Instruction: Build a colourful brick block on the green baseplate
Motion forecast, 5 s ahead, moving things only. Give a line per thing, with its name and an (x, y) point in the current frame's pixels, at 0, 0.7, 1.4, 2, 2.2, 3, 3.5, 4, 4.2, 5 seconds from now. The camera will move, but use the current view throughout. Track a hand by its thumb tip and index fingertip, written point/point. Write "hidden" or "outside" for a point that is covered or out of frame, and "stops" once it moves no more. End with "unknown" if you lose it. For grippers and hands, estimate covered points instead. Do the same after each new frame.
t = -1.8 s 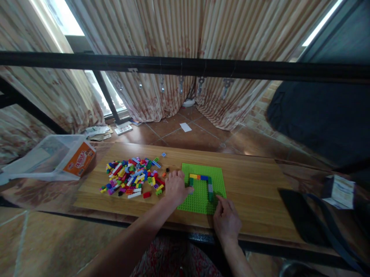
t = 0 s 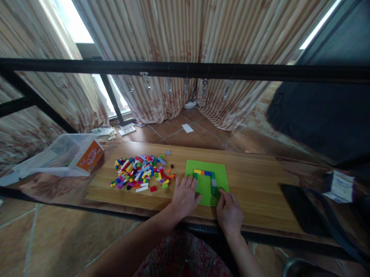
dark green brick: hidden hidden hidden hidden hidden hidden hidden hidden (177, 181) (197, 217)
left hand: (201, 196)/(197, 182) (207, 193)/(199, 176) (169, 196)/(170, 181) (150, 195)/(153, 187) (150, 195)/(153, 187) (156, 163)/(152, 162) (155, 163)/(151, 163) (156, 166)/(153, 166) (173, 185)/(174, 186) (193, 218)/(193, 223)
right hand: (223, 197)/(220, 191) (223, 197)/(219, 192) (223, 198)/(220, 193) (219, 202)/(217, 197) (218, 204)/(216, 199) (218, 203)/(216, 199) (218, 203)/(215, 199) (218, 202)/(215, 199) (224, 201)/(220, 198) (200, 224)/(196, 212)

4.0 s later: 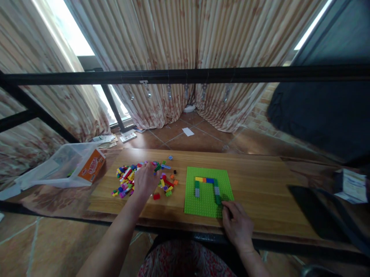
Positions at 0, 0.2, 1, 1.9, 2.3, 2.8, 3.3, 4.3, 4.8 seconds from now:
dark green brick: hidden (181, 187) (204, 226) (199, 199) stops
left hand: (159, 172)/(156, 172) (178, 192)/(178, 192) (200, 226)/(200, 232) (194, 199)/(196, 200) (196, 197)/(195, 200) (196, 196)/(195, 199) (192, 193)/(193, 199) (208, 215)/(203, 199) (197, 222)/(196, 203)
right hand: (226, 208)/(222, 204) (231, 207)/(227, 203) (208, 232)/(203, 220) (203, 201)/(203, 196) (203, 201)/(202, 197) (203, 200)/(202, 197) (236, 208)/(231, 201) (224, 205)/(223, 201) (228, 209)/(226, 205)

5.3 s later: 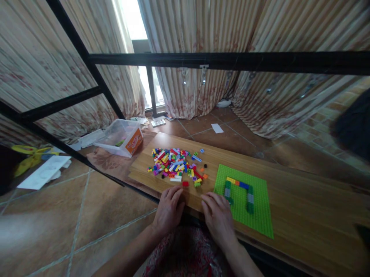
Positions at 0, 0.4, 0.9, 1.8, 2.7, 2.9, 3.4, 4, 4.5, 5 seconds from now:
yellow brick: hidden hidden hidden (216, 210) (239, 200) (238, 200) (241, 194) (246, 208) (241, 202) (238, 201)
small light blue brick: hidden hidden hidden hidden hidden hidden (245, 199) (253, 214) (272, 227) (260, 212)
left hand: (182, 202)/(185, 191) (176, 200)/(180, 189) (163, 164)/(161, 160) (218, 214)/(216, 215) (228, 192)/(231, 192) (229, 195)/(233, 193) (239, 197)/(240, 196) (245, 212)/(246, 215) (241, 204)/(240, 203) (239, 204)/(239, 203)
right hand: (204, 202)/(201, 197) (198, 188)/(196, 183) (193, 184)/(193, 181) (220, 216)/(216, 207) (243, 203)/(241, 199) (242, 203)/(241, 199) (247, 203)/(249, 195) (250, 216)/(246, 209) (271, 229)/(268, 222) (259, 216)/(257, 209)

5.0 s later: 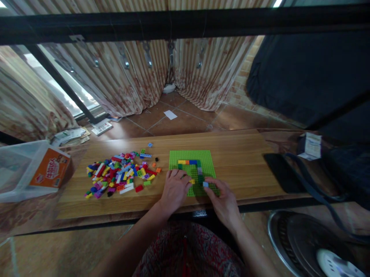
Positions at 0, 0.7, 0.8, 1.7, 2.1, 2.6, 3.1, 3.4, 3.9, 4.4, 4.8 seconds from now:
small light blue brick: (206, 184) (197, 180) (196, 182) (196, 182) (197, 182) (196, 182) (196, 181) (196, 181) hidden hidden hidden
left hand: (192, 184)/(193, 183) (191, 185)/(192, 184) (191, 187)/(192, 183) (187, 184)/(189, 184) (187, 186)/(189, 181) (190, 192)/(193, 183) (194, 195)/(196, 184) (196, 195)/(197, 184) (182, 197)/(184, 186) (185, 195)/(189, 184) (186, 196)/(190, 187)
right hand: (206, 187)/(205, 182) (197, 182)/(196, 178) (197, 182)/(196, 178) (198, 183)/(196, 179) (201, 180)/(199, 175) (199, 177)/(202, 179) (198, 179)/(201, 180) (198, 179)/(200, 181) (193, 182)/(191, 179) stops

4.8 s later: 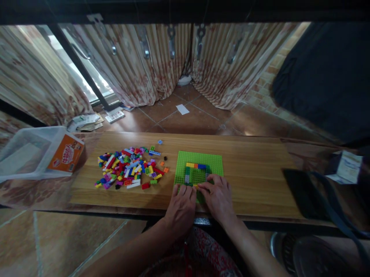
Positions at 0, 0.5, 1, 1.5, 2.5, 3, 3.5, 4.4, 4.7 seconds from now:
long white brick: (134, 185) (134, 185) (134, 185) (134, 185) (134, 185) (134, 185) (134, 188) (171, 186) (203, 181)
left hand: (192, 202)/(196, 192) (187, 198)/(189, 182) (221, 181)/(210, 160) (218, 178)/(208, 160) (80, 180)/(80, 173) (88, 173)/(92, 166) (92, 170)/(95, 164) (93, 170)/(98, 162) (93, 170)/(98, 162)
right hand: (200, 187)/(198, 187) (216, 188)/(214, 179) (228, 193)/(226, 185) (227, 194)/(226, 187) (208, 200)/(208, 187) (148, 197)/(145, 193) (135, 189)/(134, 189) (172, 189)/(170, 187) (205, 186)/(204, 183)

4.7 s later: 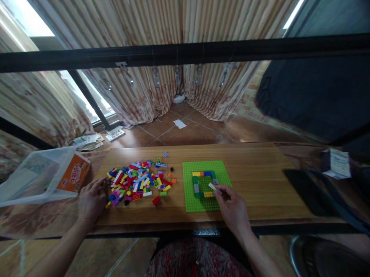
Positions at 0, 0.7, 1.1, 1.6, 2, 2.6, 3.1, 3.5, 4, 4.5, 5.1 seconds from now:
long white brick: (212, 187) (202, 180) (199, 180) (203, 182) (202, 177) stops
right hand: (216, 191)/(214, 189) (205, 182)/(201, 181) (201, 186)/(197, 184) (207, 184)/(200, 181) (205, 180)/(199, 179) (219, 175)/(217, 170) (208, 174)/(212, 168) (207, 173)/(211, 169) (206, 173)/(210, 170) (206, 174)/(208, 172) (220, 166)/(218, 166)

